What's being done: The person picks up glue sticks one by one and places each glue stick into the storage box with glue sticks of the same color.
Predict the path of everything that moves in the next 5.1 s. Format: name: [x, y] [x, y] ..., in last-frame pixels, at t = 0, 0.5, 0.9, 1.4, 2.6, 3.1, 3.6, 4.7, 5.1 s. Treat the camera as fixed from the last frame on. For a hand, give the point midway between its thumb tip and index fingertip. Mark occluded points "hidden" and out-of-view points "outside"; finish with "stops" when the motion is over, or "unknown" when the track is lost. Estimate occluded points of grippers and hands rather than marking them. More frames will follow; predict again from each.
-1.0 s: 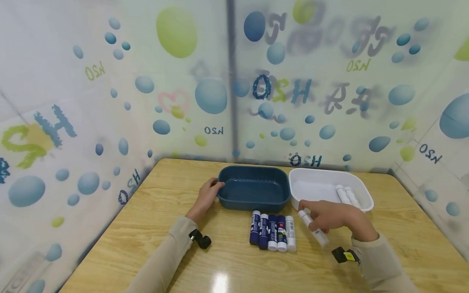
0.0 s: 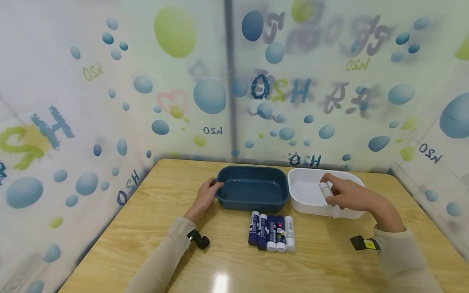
white glue stick: [329, 199] [345, 181] [336, 189] [335, 192] [335, 196] stops
right hand: [318, 193] [335, 174] [327, 182] [325, 186] [327, 190] [321, 180] [294, 189] [279, 215] [278, 222]

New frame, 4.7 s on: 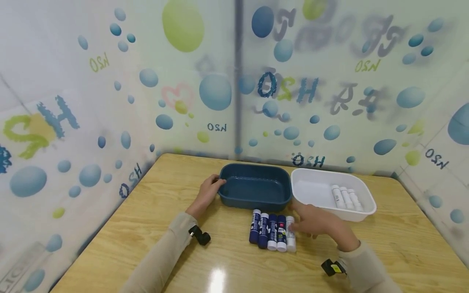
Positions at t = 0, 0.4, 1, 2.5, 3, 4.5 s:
white glue stick with printed label: [291, 234] [291, 234] [300, 234] [306, 232] [309, 230] [309, 228]
right hand: [281, 214] [280, 221] [287, 226] [294, 229] [296, 226] [295, 224]

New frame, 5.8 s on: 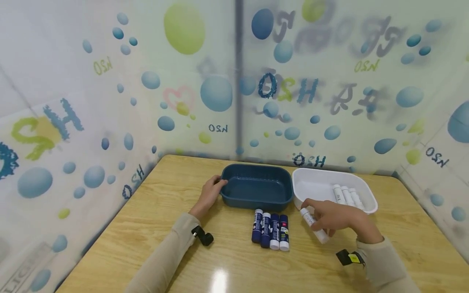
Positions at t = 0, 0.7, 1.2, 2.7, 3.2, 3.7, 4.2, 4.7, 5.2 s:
white glue stick with printed label: [314, 225] [323, 217] [323, 211] [315, 212] [312, 213] [307, 216] [304, 218] [305, 217] [317, 195]
right hand: [302, 221] [311, 213] [311, 205] [302, 207] [299, 208] [294, 212] [292, 214] [293, 212] [307, 193]

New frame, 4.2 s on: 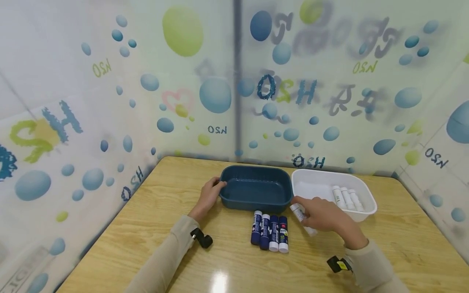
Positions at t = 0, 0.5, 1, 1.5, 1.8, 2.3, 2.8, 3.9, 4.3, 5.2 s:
white glue stick with printed label: [303, 220] [304, 218] [316, 196] [328, 191] [328, 193] stops
right hand: [292, 215] [292, 213] [306, 194] [318, 186] [319, 188] [322, 192] [317, 177] [277, 227] [273, 229] [273, 232]

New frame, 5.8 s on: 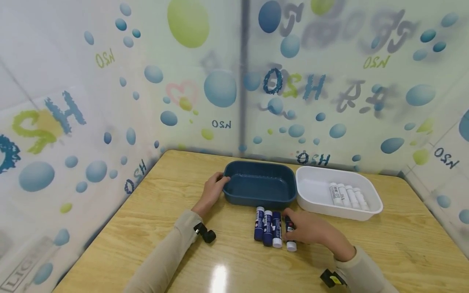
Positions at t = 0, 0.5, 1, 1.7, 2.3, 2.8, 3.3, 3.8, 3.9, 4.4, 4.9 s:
dark blue glue stick with red logo: [291, 234] [291, 234] [292, 234] [297, 229] [297, 226] [298, 227] [298, 227] [297, 223] [298, 222] [296, 220] [287, 210]
right hand: [277, 228] [276, 225] [278, 227] [283, 225] [285, 220] [285, 221] [284, 221] [285, 216] [285, 216] [284, 214] [276, 203]

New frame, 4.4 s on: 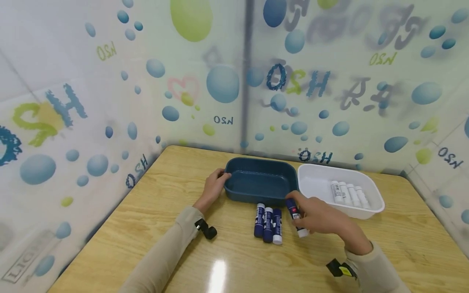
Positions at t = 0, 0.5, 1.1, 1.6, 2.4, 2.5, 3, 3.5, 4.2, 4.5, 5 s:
dark blue glue stick with red logo: [297, 217] [288, 208] [277, 193] [275, 188] [275, 193] [275, 194] [271, 199] [273, 201] [271, 206] [271, 206] [275, 196]
right hand: [285, 212] [277, 201] [267, 185] [267, 179] [267, 186] [266, 187] [262, 192] [264, 194] [262, 199] [261, 199] [266, 188]

